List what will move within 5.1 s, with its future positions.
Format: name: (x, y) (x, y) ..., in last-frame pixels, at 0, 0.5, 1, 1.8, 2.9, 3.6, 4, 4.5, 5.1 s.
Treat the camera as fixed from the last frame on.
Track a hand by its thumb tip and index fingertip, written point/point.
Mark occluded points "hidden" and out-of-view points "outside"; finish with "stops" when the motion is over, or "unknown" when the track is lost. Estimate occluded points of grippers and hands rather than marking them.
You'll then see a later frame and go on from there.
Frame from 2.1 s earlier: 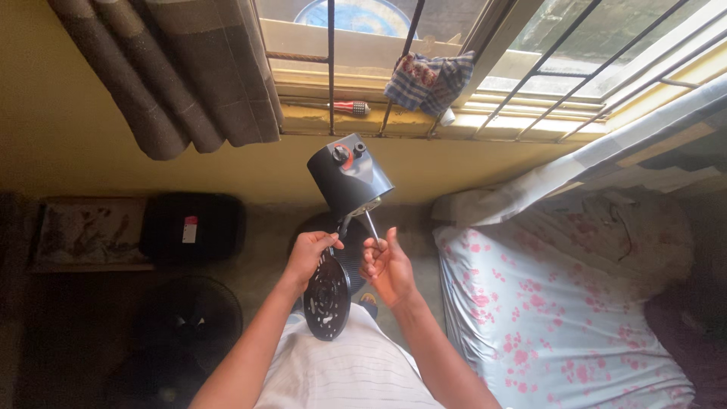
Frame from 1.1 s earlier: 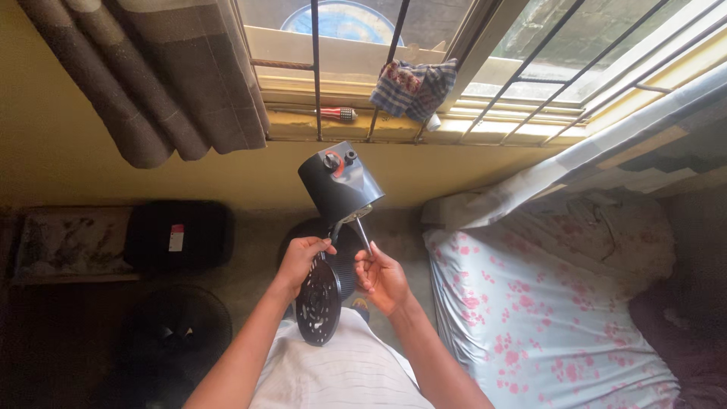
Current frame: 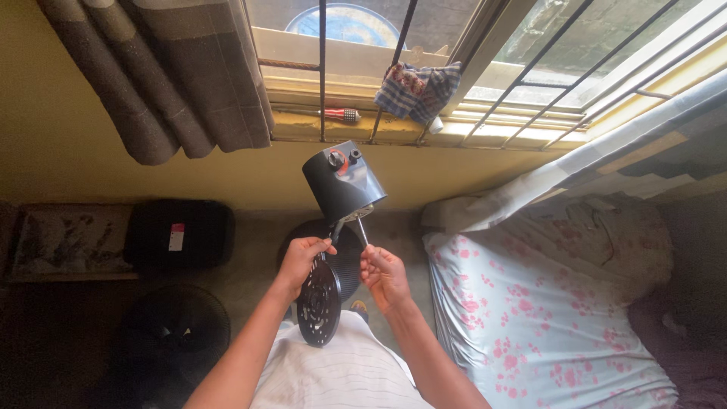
round black perforated fan motor cover: (319, 303) (322, 268) (370, 249) (381, 247) (361, 219) (362, 209) (363, 208) stops
left hand: (329, 241)/(333, 254) (281, 221)/(292, 230) (342, 243)/(345, 243) (369, 266)/(369, 253) (376, 261)/(382, 270) (343, 219)/(334, 218) (345, 225)/(329, 212) (334, 270)/(324, 256) (316, 239)/(307, 231)
right hand: (370, 242)/(363, 251) (354, 267)/(340, 269) (407, 259)/(397, 248) (407, 253)/(402, 248) (390, 219)/(393, 210) (385, 208)/(394, 182) (413, 163)/(409, 161) (409, 82)/(419, 61) (430, 65)/(420, 50)

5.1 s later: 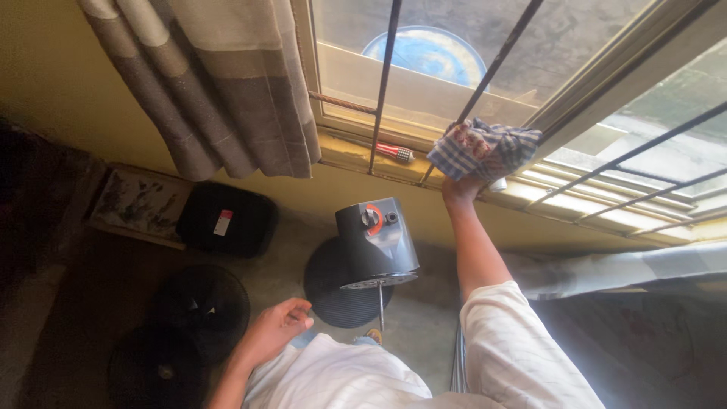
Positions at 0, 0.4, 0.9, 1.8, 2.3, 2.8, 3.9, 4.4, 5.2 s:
red and white handled screwdriver: (385, 149) (385, 149) (385, 149) (384, 148) (396, 162) (444, 333) (411, 372) (395, 378) (383, 379)
small metal screw: hidden hidden (402, 307) hidden hidden hidden (348, 359) (339, 365) (320, 390)
left hand: (310, 322)/(307, 306) (322, 268)/(327, 267) (395, 309)/(405, 324) (262, 362)/(251, 364) (277, 355)/(290, 340) (346, 356)/(362, 359) (340, 367)/(355, 360) (332, 362)/(344, 355) (307, 390)/(322, 385)
right hand: (490, 151)/(482, 131) (424, 242)/(423, 247) (406, 315)/(405, 315) (387, 163)/(383, 154) (390, 188)/(400, 179) outside/(438, 381) outside outside outside

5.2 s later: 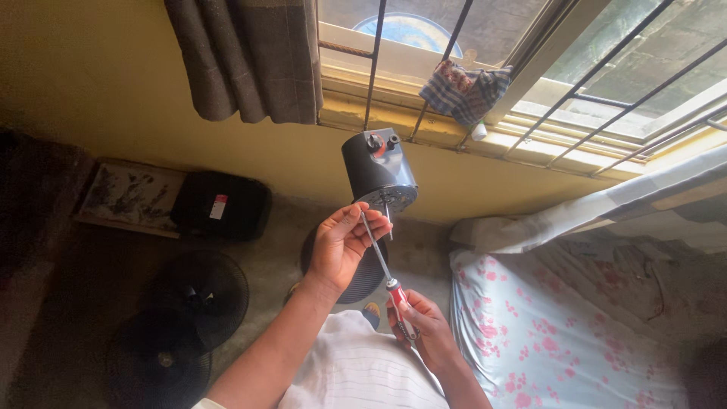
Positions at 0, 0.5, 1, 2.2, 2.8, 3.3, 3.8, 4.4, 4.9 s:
round black perforated fan motor cover: (385, 201) (385, 201) (385, 200) (388, 197) (388, 196) (387, 196) (388, 195) (385, 187) (373, 185)
red and white handled screwdriver: (396, 292) (410, 288) (415, 283) (412, 270) (411, 267) (410, 269) (409, 268) (402, 263) (399, 260)
left hand: (353, 209)/(364, 208) (358, 197)/(357, 193) (378, 197)/(374, 189) (380, 192)/(378, 185) (379, 191)/(376, 183) (378, 192)/(374, 183) (378, 192)/(375, 182) (374, 185)/(370, 175) (362, 187)/(351, 167)
right hand: (402, 303)/(390, 305) (412, 303)/(401, 287) (415, 296)/(408, 282) (412, 281)/(405, 269) (411, 278)/(404, 268) (410, 279)/(403, 268) (410, 278)/(400, 271) (411, 273)/(399, 276) (405, 267)/(398, 273)

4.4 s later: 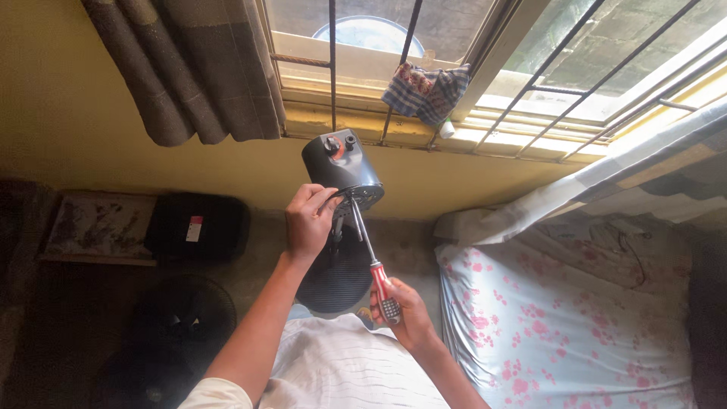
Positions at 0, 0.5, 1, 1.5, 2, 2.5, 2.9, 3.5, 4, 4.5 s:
round black perforated fan motor cover: (354, 198) (337, 192) stops
red and white handled screwdriver: (378, 275) (375, 272) (369, 271) (367, 271) (364, 271) (360, 270) (363, 269) (362, 268) stops
left hand: (339, 199)/(334, 190) (326, 203)/(312, 184) (353, 242)/(367, 250) (358, 240)/(368, 248) (358, 239)/(360, 246) (355, 242)/(364, 250) (356, 242)/(365, 250) (354, 238)/(362, 244) (357, 238)/(363, 249) (355, 232)/(354, 245)
right hand: (388, 284)/(376, 288) (382, 279)/(375, 285) (376, 277)/(367, 281) (378, 274)/(362, 288) (380, 268)/(360, 289) (371, 273)/(360, 281) (376, 270)/(357, 280) (369, 275)/(359, 278) (373, 276)/(356, 287) (375, 268)/(355, 285)

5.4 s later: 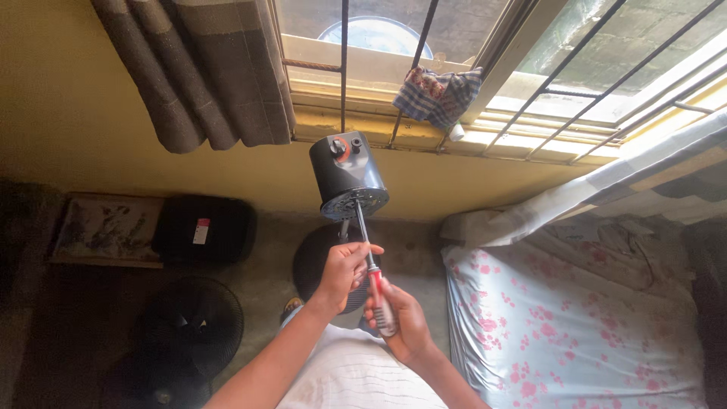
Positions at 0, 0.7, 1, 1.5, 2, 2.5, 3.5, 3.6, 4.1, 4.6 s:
left hand: (368, 248)/(379, 256) (361, 220)/(372, 223) (371, 225)/(376, 228) (361, 233)/(369, 257) (377, 230)/(371, 245) (366, 226)/(374, 233) (364, 229)/(372, 232) (364, 226)/(372, 229) (372, 240)/(381, 250) (368, 237)/(374, 242)
right hand: (386, 280)/(373, 288) (377, 286)/(381, 282) (397, 272)/(381, 277) (393, 271)/(380, 279) (371, 286)/(380, 264) (384, 278)/(377, 269) (390, 270)/(369, 263) (390, 266)/(368, 259) (379, 276)/(376, 275) (378, 276)/(376, 276)

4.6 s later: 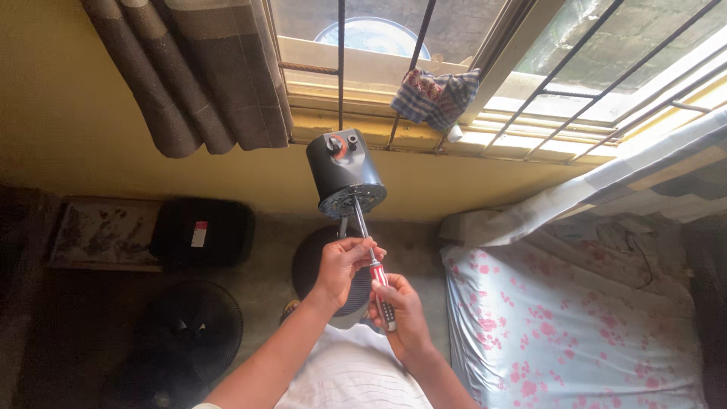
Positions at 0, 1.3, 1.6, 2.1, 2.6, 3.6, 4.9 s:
red and white handled screwdriver: (377, 273) (380, 278) (354, 250) (308, 262) (299, 255) (361, 231) (382, 290)
small metal screw: hidden hidden hidden hidden hidden (397, 208) (339, 234)
left hand: (367, 241)/(374, 246) (379, 270)/(396, 269) (344, 242)/(360, 247) (294, 251)/(314, 256) (285, 242)/(307, 250) (387, 213)/(398, 214) (320, 214)/(326, 217)
right hand: (378, 280)/(376, 280) (386, 284)/(372, 282) (408, 215)/(404, 222) (409, 105)/(410, 102) (405, 102)/(408, 97) (397, 211)/(405, 208) (383, 306)/(378, 295)

